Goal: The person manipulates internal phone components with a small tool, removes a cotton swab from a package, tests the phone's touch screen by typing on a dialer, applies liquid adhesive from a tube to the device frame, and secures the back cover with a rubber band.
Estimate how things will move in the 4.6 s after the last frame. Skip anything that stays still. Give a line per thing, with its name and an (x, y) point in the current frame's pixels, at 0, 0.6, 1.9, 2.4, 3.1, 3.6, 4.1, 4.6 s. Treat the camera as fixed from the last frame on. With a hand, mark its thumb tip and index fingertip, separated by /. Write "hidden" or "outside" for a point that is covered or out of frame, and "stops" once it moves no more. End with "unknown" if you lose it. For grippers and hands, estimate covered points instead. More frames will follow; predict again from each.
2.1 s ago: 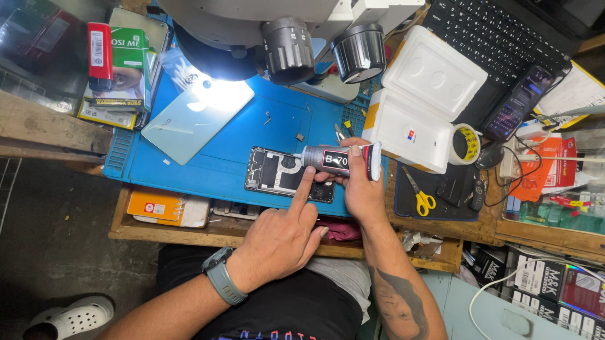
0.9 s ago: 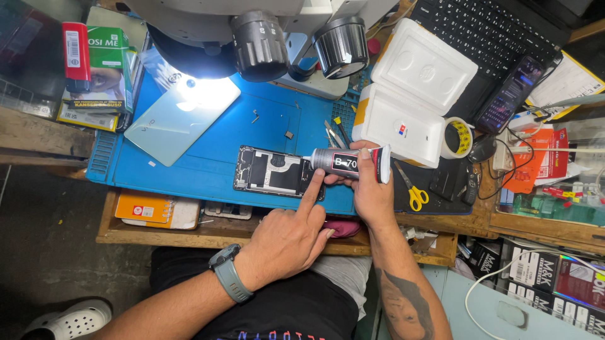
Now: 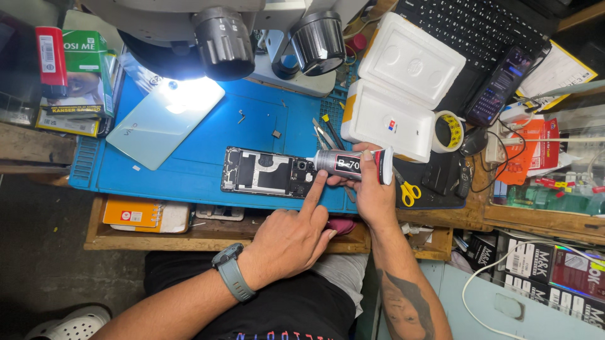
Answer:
B-7000 glue tube: (352, 165) (358, 169) (359, 181) (358, 188) (358, 197) (358, 204) (356, 205) (348, 202)
left hand: (331, 235)/(313, 224) (335, 237)/(316, 227) (333, 249)/(316, 237) (331, 257)/(315, 245) (330, 269)/(311, 255) (330, 275)/(311, 260) (328, 278)/(309, 263) (322, 279)/(301, 262)
right hand: (369, 153)/(355, 148) (375, 157)/(362, 152) (377, 169)/(363, 164) (375, 176)/(364, 171) (375, 185)/(363, 179) (374, 191)/(362, 185) (372, 192)/(359, 187) (363, 190)/(351, 183)

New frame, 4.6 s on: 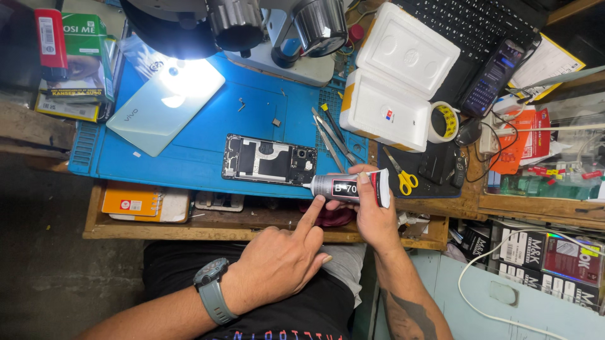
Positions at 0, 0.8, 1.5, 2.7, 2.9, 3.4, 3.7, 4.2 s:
B-7000 glue tube: (349, 188) (332, 184) (310, 180) (275, 172) (270, 170) (263, 169) (262, 165) (265, 160)
left hand: (326, 261)/(305, 245) (314, 262)/(290, 249) (295, 261)/(270, 248) (268, 256)/(242, 245) (265, 255)/(239, 245) (258, 254)/(232, 243) (257, 249)/(232, 238) (258, 241)/(235, 231)
right hand: (364, 175)/(352, 170) (348, 170)/(335, 166) (324, 164)/(312, 161) (289, 154)/(277, 155) (285, 152)/(272, 152) (276, 150)/(264, 149) (277, 147)/(265, 146) (277, 141)/(267, 141)

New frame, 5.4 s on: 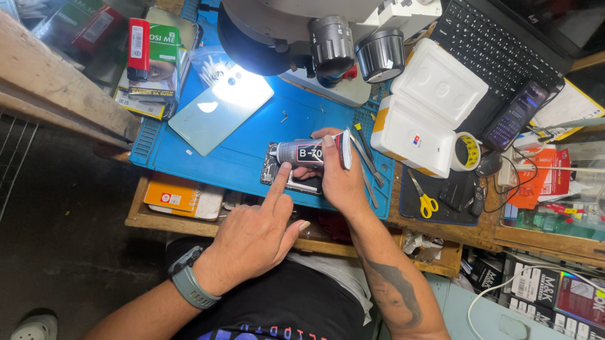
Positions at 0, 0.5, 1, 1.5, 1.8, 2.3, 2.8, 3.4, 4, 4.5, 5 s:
B-7000 glue tube: (312, 153) (313, 147) (316, 192) (290, 207) (321, 254) (337, 264) (311, 263) (310, 268) (309, 274) (308, 274) (307, 284)
small white glue cap: hidden hidden (267, 195) (265, 198) (315, 241) (337, 251) (334, 265) (329, 287) (345, 247) (341, 246) (343, 257)
pink cloth: (335, 228) (335, 228) (335, 228) (335, 228) (346, 239) (357, 239) (363, 239) stops
left hand: (301, 227)/(280, 214) (303, 219)/(282, 204) (289, 210)/(284, 193) (298, 221)/(283, 200) (331, 267)/(318, 235) (345, 281)/(338, 250) (312, 291)/(321, 287) (326, 295)/(349, 265) (323, 283)/(338, 246) (321, 283)/(333, 247) (318, 296)/(333, 257)
right hand: (329, 137)/(316, 136) (331, 131)/(318, 130) (305, 209)/(311, 191) (308, 257)/(322, 243) (354, 232)/(360, 231) (365, 243)/(366, 230) (355, 245)/(373, 233) (319, 296)/(339, 288) (348, 252)/(351, 245) (342, 255)/(346, 245) (350, 264)/(348, 258)

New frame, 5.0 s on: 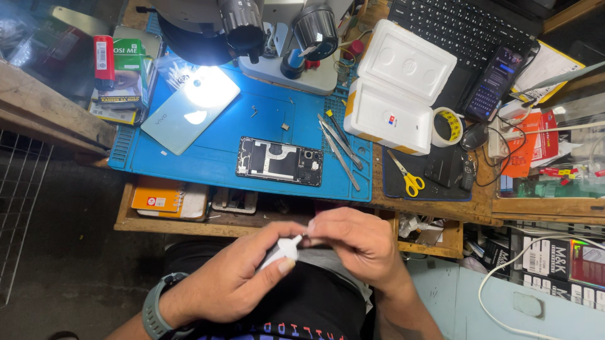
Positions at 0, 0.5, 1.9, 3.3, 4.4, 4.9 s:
B-7000 glue tube: (279, 256) (304, 259) (319, 213) (334, 204) stops
mint green Vivo back cover: (191, 109) (191, 109) (207, 107) (291, 161) stops
left hand: (288, 265)/(302, 229) (300, 276)/(304, 230) (220, 135)/(185, 81) (275, 183)/(291, 136) stops
right hand: (320, 234)/(313, 226) (298, 247)/(310, 248) (314, 235)/(323, 221) (311, 194)/(338, 157) (309, 187)/(331, 150) (310, 188)/(328, 151)

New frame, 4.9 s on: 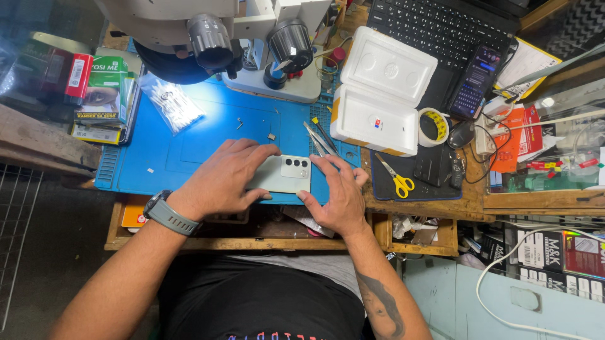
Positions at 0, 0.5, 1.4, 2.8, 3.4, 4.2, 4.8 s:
pink cloth: hidden hidden hidden (348, 226) (347, 220) (340, 172) (333, 198)
mint green Vivo back cover: (272, 174) (272, 174) (284, 178) (254, 189) (286, 213) (295, 232) (283, 231)
smartphone body: (272, 175) (272, 175) (284, 179) (254, 189) (286, 214) (295, 232) (283, 231)
left hand: (264, 196)/(277, 151) (270, 192)/(279, 160) (268, 193)/(272, 167) (254, 181)/(277, 174) (285, 206)/(311, 207) (301, 241)/(319, 232) (288, 245)/(309, 224)
right hand: (298, 196)/(314, 159) (299, 195)/(307, 166) (306, 201)/(339, 165) (342, 228)/(353, 224) (364, 222)/(362, 228) (338, 169)/(345, 160) (329, 208)/(330, 198)

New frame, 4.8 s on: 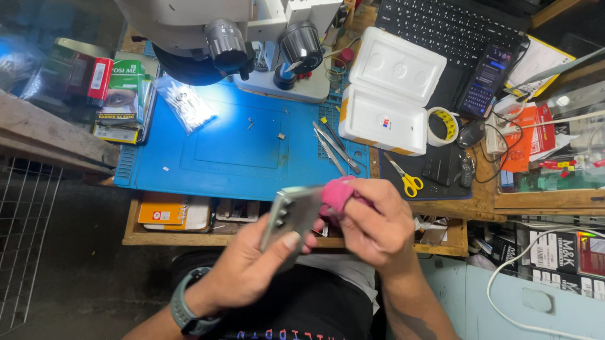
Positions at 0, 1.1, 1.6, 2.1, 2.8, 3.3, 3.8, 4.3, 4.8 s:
pink cloth: (337, 195) (319, 195) (324, 188) (329, 183) (312, 215) (296, 222) (292, 178) (331, 225) hidden
mint green Vivo back cover: (288, 227) (295, 244) (282, 227) (295, 207) (273, 176) (284, 177) (293, 163) (287, 227) (303, 262)
smartphone body: (288, 227) (295, 244) (282, 227) (295, 207) (273, 176) (284, 177) (291, 163) (287, 227) (303, 262)
left hand: (293, 240)/(313, 221) (303, 246)/(323, 235) (283, 214)/(301, 204) (295, 197)/(310, 190) (266, 161)/(277, 143) (249, 166)/(299, 162) (287, 187)/(314, 184) (288, 217)/(315, 215) (305, 250)/(332, 255)
right hand: (333, 205)/(334, 195) (342, 217)/(322, 200) (343, 210)/(333, 201) (345, 205)/(331, 196) (314, 232)/(303, 220) (306, 242)/(292, 233) (296, 200)/(290, 181) (319, 236)/(318, 225) (323, 228)/(318, 195)

